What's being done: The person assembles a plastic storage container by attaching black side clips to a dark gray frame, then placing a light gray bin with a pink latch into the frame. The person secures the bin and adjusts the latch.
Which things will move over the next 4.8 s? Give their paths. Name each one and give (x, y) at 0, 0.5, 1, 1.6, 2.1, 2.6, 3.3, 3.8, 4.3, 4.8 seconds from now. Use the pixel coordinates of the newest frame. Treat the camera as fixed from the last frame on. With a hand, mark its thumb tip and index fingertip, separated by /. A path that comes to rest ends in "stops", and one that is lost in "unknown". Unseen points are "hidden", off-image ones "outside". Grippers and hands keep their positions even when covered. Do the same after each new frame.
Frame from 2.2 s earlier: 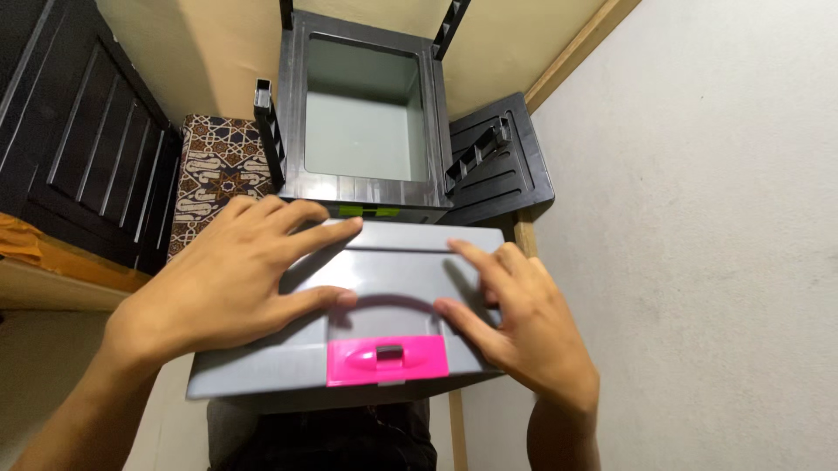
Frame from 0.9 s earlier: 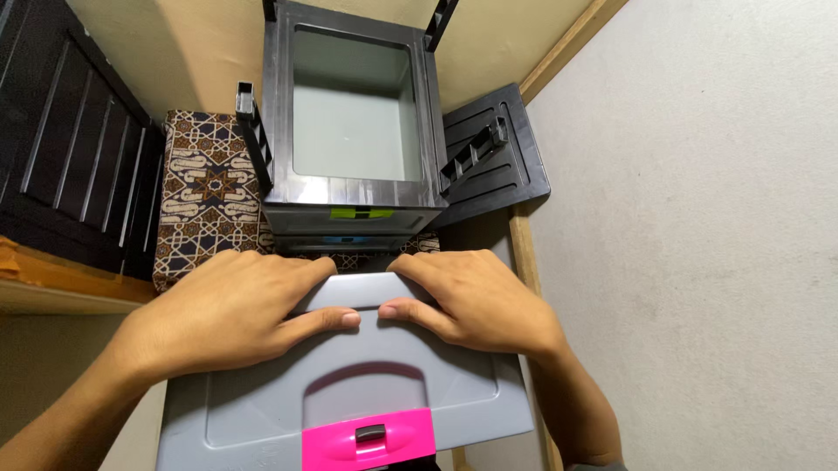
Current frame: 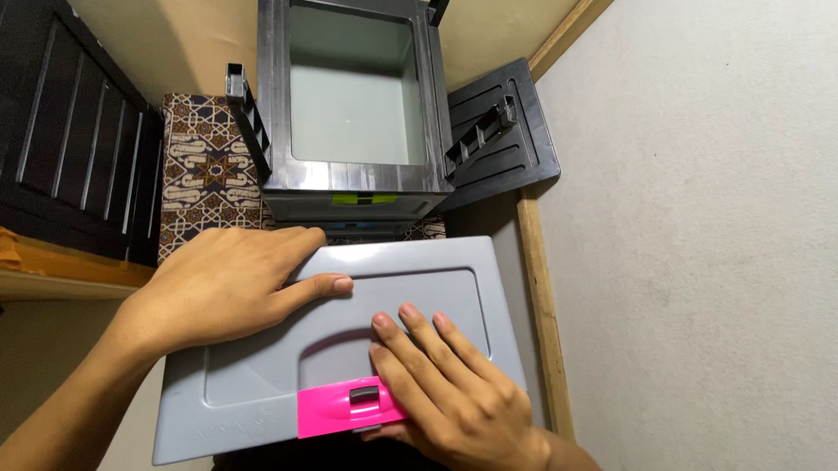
light gray plastic drawer bin with pink latch: (338, 343) (342, 328) (344, 329) (352, 357) (350, 332) (366, 329) (348, 355) (424, 389) outside (403, 469)
left hand: (352, 286)/(303, 266) (329, 326)/(334, 238) (335, 340)/(340, 248) (363, 343)/(314, 275) (291, 287)/(252, 245) (233, 272)/(245, 264) (187, 311)/(194, 304) (282, 409)/(268, 394) outside/(212, 437) outside
right hand: (367, 410)/(378, 339) (389, 400)/(437, 305) (407, 403)/(460, 305) (402, 255)/(436, 262) (413, 244)/(429, 231) (388, 395)/(390, 330) (429, 414)/(429, 362) (479, 421)/(493, 407) outside outside

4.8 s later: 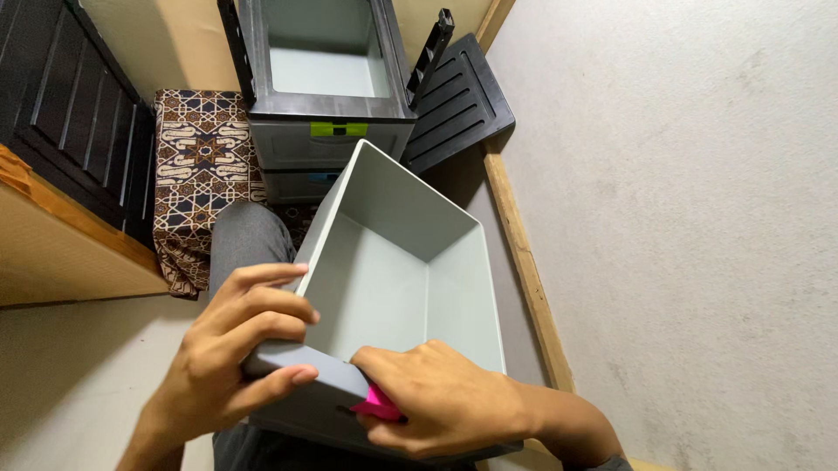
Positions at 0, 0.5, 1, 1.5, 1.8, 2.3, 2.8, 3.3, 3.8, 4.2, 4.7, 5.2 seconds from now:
light gray plastic drawer bin with pink latch: (386, 301) (367, 252) (362, 216) (362, 177) (361, 165) (352, 151) (348, 127) (344, 97) (341, 64) (334, 39) (328, 8) (323, 1)
left hand: (321, 373)/(301, 340) (277, 357)/(256, 342) (258, 356)/(254, 313) (238, 300)/(231, 217) (239, 277)/(237, 208) (237, 242)/(233, 188) (231, 202)/(231, 162) (228, 149)/(232, 123) (225, 101)/(231, 90) (216, 74)/(218, 66) (214, 47)/(204, 32) (217, 60)/(208, 55)
right hand: (371, 426)/(368, 385) (462, 391)/(478, 311) (465, 345)/(474, 321) (463, 309)/(475, 280) (459, 297)/(472, 265) (452, 283)/(467, 244) (445, 264)/(461, 225) (436, 233)/(451, 197) (424, 200)/(443, 161) (413, 170)/(437, 134) (414, 133)/(446, 103) (415, 126)/(438, 105)

